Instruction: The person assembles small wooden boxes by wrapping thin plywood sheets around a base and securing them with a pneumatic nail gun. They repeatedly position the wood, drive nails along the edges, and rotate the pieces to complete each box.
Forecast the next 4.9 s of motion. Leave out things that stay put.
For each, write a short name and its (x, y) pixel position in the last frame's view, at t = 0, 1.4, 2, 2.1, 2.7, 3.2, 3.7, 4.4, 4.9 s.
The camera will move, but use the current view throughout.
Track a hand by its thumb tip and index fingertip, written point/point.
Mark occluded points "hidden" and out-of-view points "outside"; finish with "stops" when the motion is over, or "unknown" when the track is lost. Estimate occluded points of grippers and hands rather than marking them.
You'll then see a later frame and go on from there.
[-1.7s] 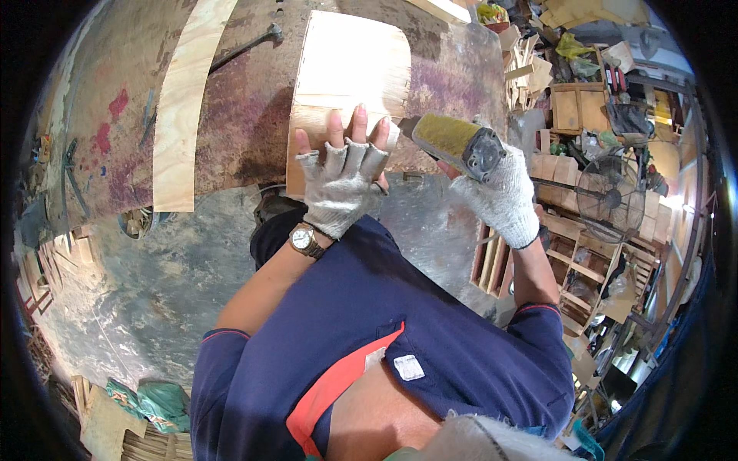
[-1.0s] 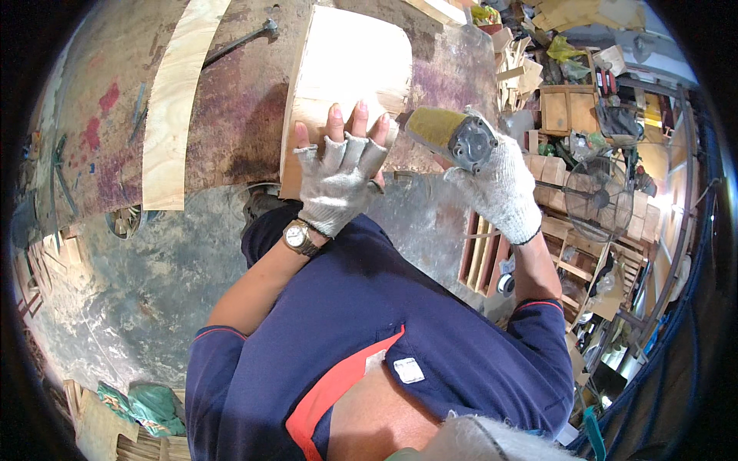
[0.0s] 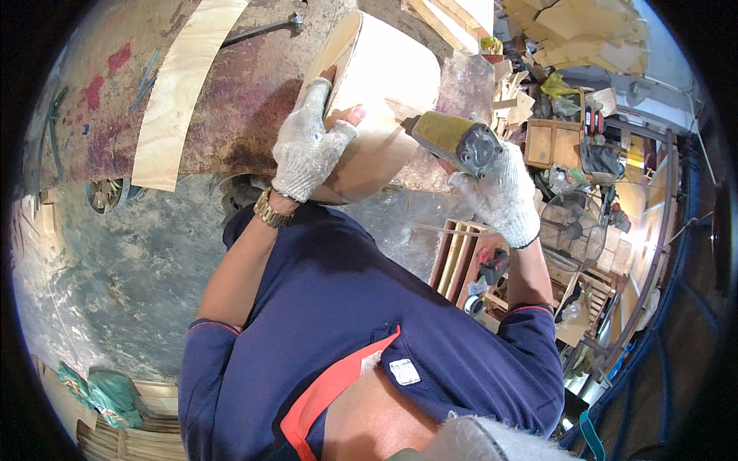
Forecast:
yellow pneumatic nail gun: (453, 141) (431, 91) (431, 75) (434, 71) (444, 46) (443, 39) (435, 54) (482, 64) (469, 59)
oval wooden box frame: (371, 92) (351, 87) (343, 87) (344, 85) (349, 76) (350, 70) (353, 67) (385, 55) (381, 47)
bent thin plywood sheet: (379, 124) (384, 129) (383, 133) (384, 131) (389, 120) (392, 110) (389, 111) (372, 94) (366, 91)
left hand: (360, 114)/(321, 81) (363, 124)/(333, 78) (372, 111)/(340, 68) (375, 105)/(342, 65) (384, 96)/(346, 53) (382, 101)/(341, 58) (375, 92)/(341, 55) (385, 93)/(393, 67) (381, 81)/(391, 61)
right hand: (449, 171)/(460, 139) (426, 130)/(432, 98) (419, 113)/(426, 76) (418, 108)/(425, 71) (439, 80)/(438, 48) (435, 74)/(425, 36) (438, 85)/(439, 60) (469, 92)/(480, 71) (461, 81)/(476, 55)

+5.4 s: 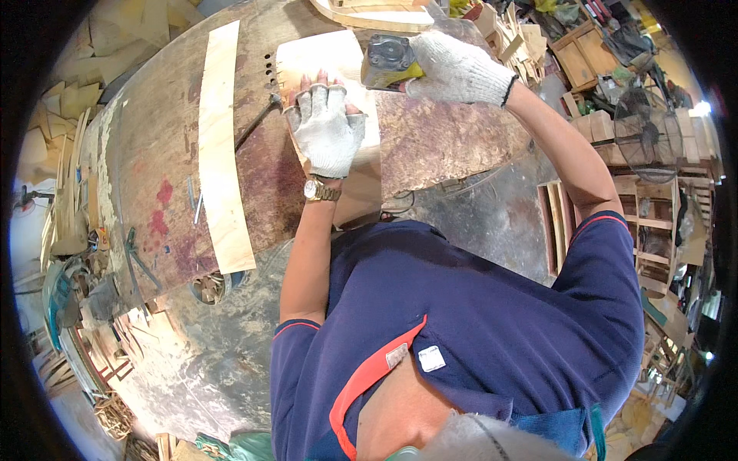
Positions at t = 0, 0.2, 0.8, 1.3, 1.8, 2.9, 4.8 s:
yellow pneumatic nail gun: (387, 63) (392, 63) (351, 44) (362, 45) (406, 39) (400, 45) outside
oval wooden box frame: (324, 85) (323, 87) (316, 99) (317, 103) (322, 90) (325, 73) (310, 81)
bent thin plywood sheet: (339, 127) (336, 126) (346, 103) (349, 108) (348, 107) (342, 102) (344, 80)
left hand: (346, 105)/(337, 81) (346, 103)/(338, 81) (377, 112)/(376, 95) (377, 115)/(376, 98) (378, 112)/(365, 90) (359, 88)/(345, 59) (367, 81)/(350, 59)
right hand: (402, 82)/(412, 59) (408, 88)/(417, 63) (362, 72)/(345, 47) (374, 69)/(362, 48) (416, 65)/(401, 43) (412, 67)/(403, 44) (335, 20)/(325, 12)

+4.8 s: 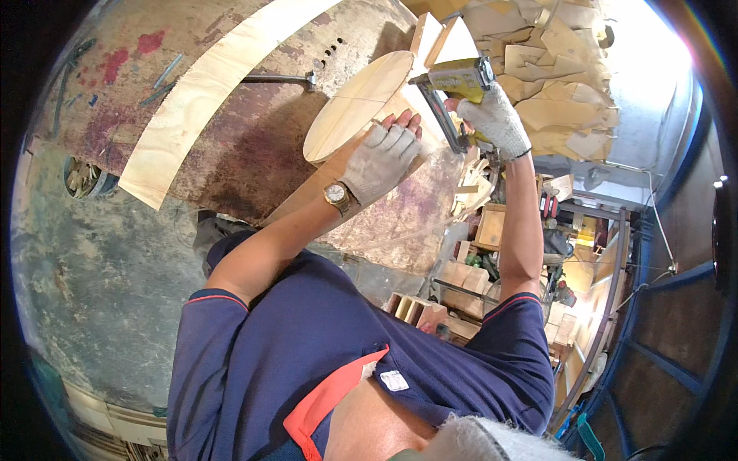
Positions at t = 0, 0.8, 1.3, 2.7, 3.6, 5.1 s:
yellow pneumatic nail gun: (458, 81) (442, 96) (466, 127) (388, 203) (388, 203) hidden
oval wooden box frame: (374, 108) (370, 104) (378, 103) (360, 155) (354, 153) (348, 157)
bent thin plywood sheet: (394, 136) (387, 133) (392, 131) (349, 184) (347, 182) (363, 191)
left hand: (407, 154)/(417, 130) (405, 150)/(415, 137) (406, 155)/(412, 144) (337, 169)/(313, 163) (344, 164)/(326, 117) (338, 205)/(335, 161)
right hand: (449, 105)/(447, 88) (434, 121)/(437, 99) (456, 146)/(461, 127) (376, 202)/(362, 189) (364, 199)/(368, 186) (371, 220)/(382, 204)

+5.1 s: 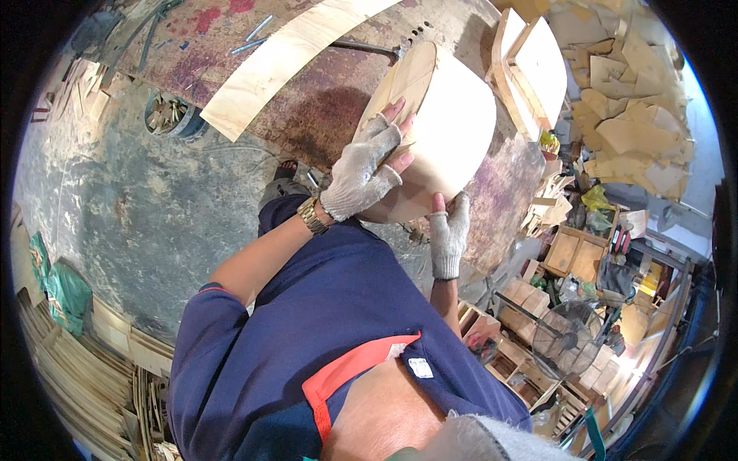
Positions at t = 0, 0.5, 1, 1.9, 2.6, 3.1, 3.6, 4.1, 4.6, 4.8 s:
yellow pneumatic nail gun: hidden hidden hidden hidden (575, 127) (522, 101) (519, 114) (505, 121) (547, 142) (532, 146)
oval wooden box frame: (424, 120) (418, 122) (415, 123) (414, 121) (414, 117) (414, 118) (417, 117) (415, 114) (425, 116) (440, 120)
bent thin plywood sheet: (436, 157) (438, 160) (439, 161) (439, 155) (425, 155) (423, 158) (426, 158) (424, 154) (419, 142) (418, 142)
left hand: (407, 159)/(410, 115) (401, 173)/(416, 135) (413, 161)/(413, 116) (466, 190)/(481, 151) (453, 196)/(477, 167) (458, 191)/(479, 167) (459, 198)/(486, 163) (463, 191)/(486, 163) (446, 187)/(468, 160) (436, 184)/(460, 158)
right hand: (440, 192)/(454, 180) (446, 206)/(444, 202) (463, 197)/(447, 201) (434, 185)/(434, 189) (546, 145)/(551, 130) (504, 130)/(501, 103) (492, 138)/(498, 120) (481, 145)/(493, 124) (530, 162)/(541, 138) (523, 173)/(533, 155)

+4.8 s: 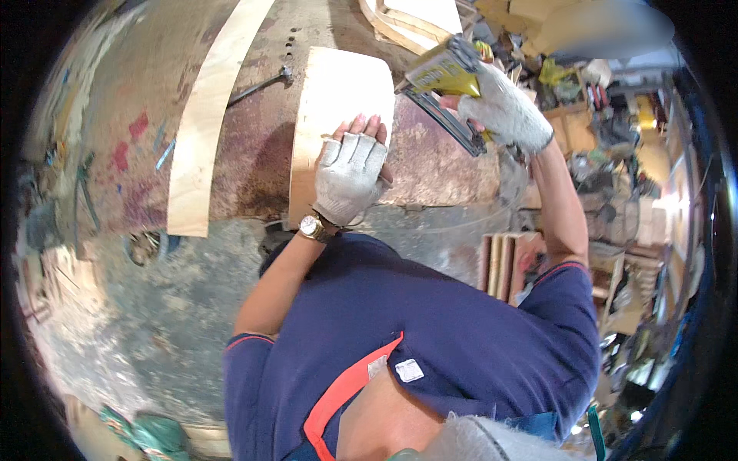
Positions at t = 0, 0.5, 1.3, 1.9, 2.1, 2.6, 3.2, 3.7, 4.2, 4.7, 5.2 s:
yellow pneumatic nail gun: (443, 71) (414, 81) (452, 89) (425, 195) (430, 170) (365, 54) (341, 60) (384, 67) (421, 69) (381, 127) (403, 141)
oval wooden box frame: (344, 109) (337, 107) (343, 106) (347, 119) (343, 115) (330, 118) (332, 116) (333, 108) (334, 101) stops
bent thin plywood sheet: (339, 141) (330, 140) (331, 131) (318, 126) (318, 125) (321, 150) (325, 148) (325, 142) (327, 136) (331, 138) (324, 149)
left hand: (380, 164)/(383, 129) (373, 159)/(372, 129) (348, 146)/(354, 124) (330, 163)/(326, 152) (336, 157)/(342, 141) (356, 139)/(359, 127) (362, 136)/(362, 137) (362, 135)/(361, 133) (360, 141)/(361, 132) (359, 149)/(364, 130) (269, 136)/(284, 96)
right hand: (444, 103)/(445, 80) (422, 108)/(428, 76) (438, 116)/(449, 86) (417, 205)/(425, 193) (422, 186)/(428, 170) (373, 79)/(355, 53) (343, 84)/(322, 65) (396, 91)/(378, 73) (426, 89)/(424, 70) (382, 134)/(393, 108) (369, 169)/(368, 135)

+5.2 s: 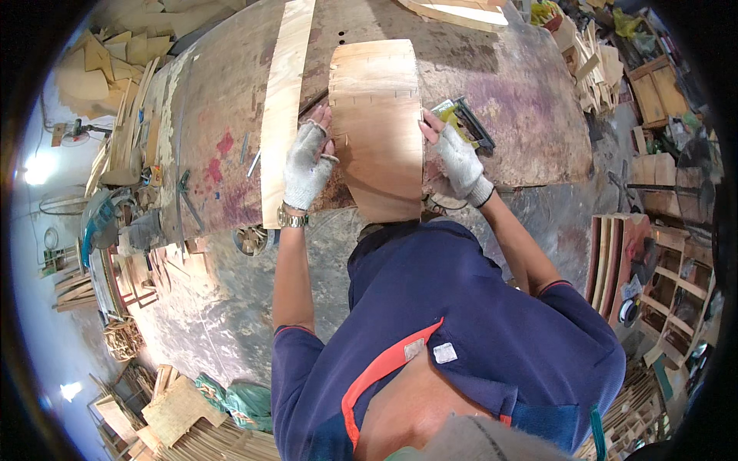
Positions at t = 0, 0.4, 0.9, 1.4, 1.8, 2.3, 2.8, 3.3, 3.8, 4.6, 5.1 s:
oval wooden box frame: (375, 98) (376, 95) (377, 86) (377, 85) (376, 82) (375, 83) (373, 78) (369, 79) (378, 104) (378, 82) (377, 80)
bent thin plywood sheet: (378, 144) (378, 145) (382, 157) (390, 164) (390, 177) (391, 184) (405, 181) (461, 207) (495, 178) (405, 144) (397, 156)
left hand: (326, 141)/(327, 106) (327, 140)/(332, 102) (336, 133)/(346, 85) (343, 102)/(356, 80) (352, 111)/(355, 93) (357, 101)/(360, 85) (353, 119)/(353, 102) (314, 82)/(345, 64) (338, 54)/(347, 48) (336, 60)/(349, 52) (370, 92)/(353, 63)
right hand: (432, 156)/(417, 124) (429, 162)/(415, 135) (415, 132)/(406, 124) (416, 110)/(400, 94) (406, 113)/(407, 102) (404, 114)/(398, 97) (396, 97)/(386, 83) (389, 95)/(376, 92) (473, 66)/(462, 55) (440, 130)/(435, 125) (424, 129)/(423, 123)

